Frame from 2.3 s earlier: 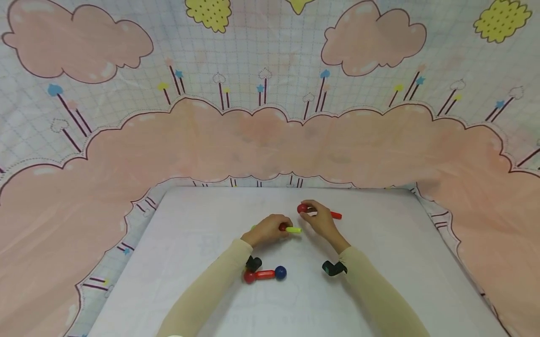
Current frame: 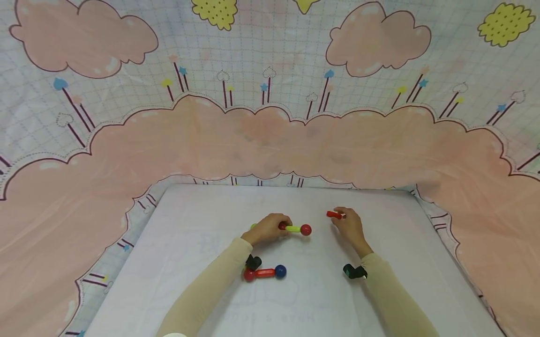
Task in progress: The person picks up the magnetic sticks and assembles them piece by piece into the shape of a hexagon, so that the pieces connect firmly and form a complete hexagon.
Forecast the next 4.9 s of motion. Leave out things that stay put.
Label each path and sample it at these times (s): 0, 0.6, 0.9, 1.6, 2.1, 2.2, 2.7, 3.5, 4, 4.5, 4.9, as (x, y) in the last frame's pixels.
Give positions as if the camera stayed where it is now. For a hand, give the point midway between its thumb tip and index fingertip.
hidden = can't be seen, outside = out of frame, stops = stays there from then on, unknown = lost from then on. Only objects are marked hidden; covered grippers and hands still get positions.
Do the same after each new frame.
red magnetic stick: (334, 214) (334, 214) (335, 214) (333, 218) (329, 222) (327, 224) (319, 237) (313, 239) (313, 241) stops
left hand: (285, 231) (284, 231) (284, 232) (284, 231) (284, 231) (284, 231) (284, 230) (282, 229) (269, 234) (265, 257) (271, 267)
right hand: (328, 214) (327, 214) (327, 215) (326, 218) (321, 224) (320, 227) (313, 239) stops

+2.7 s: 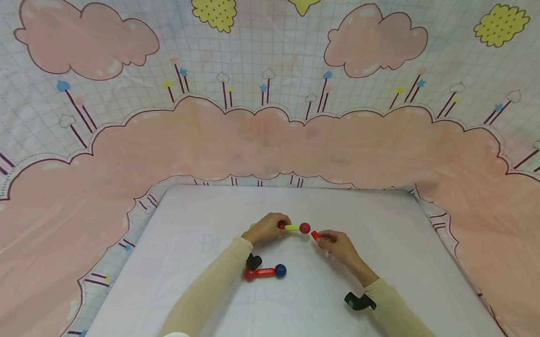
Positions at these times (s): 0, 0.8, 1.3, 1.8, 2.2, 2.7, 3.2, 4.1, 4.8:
red magnetic ball: (305, 227) (305, 227) (305, 227) (305, 227) (305, 227) (305, 227) (304, 235) (300, 242) (300, 244)
red magnetic stick: (318, 237) (313, 238) (313, 240) (313, 244) (313, 243) (314, 246) (307, 250) (294, 257) (293, 259)
left hand: (284, 230) (282, 229) (269, 233) (265, 257) (271, 267) (275, 269) stops
right hand: (313, 238) (309, 240) (309, 241) (312, 242) (311, 239) (308, 245) (301, 251) (288, 260) (286, 261)

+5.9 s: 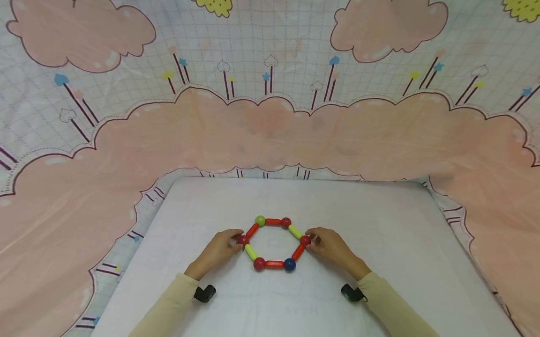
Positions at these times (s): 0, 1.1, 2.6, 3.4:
red magnetic ball: (305, 241) (322, 232) (319, 230) (318, 230)
red magnetic stick: (298, 252) (316, 245) (313, 242) (313, 241)
multicolored chain of magnetic sticks and balls: (274, 265) (293, 255) stops
left hand: (238, 239) (268, 224) stops
right hand: (301, 242) (312, 228) (306, 228) (310, 225)

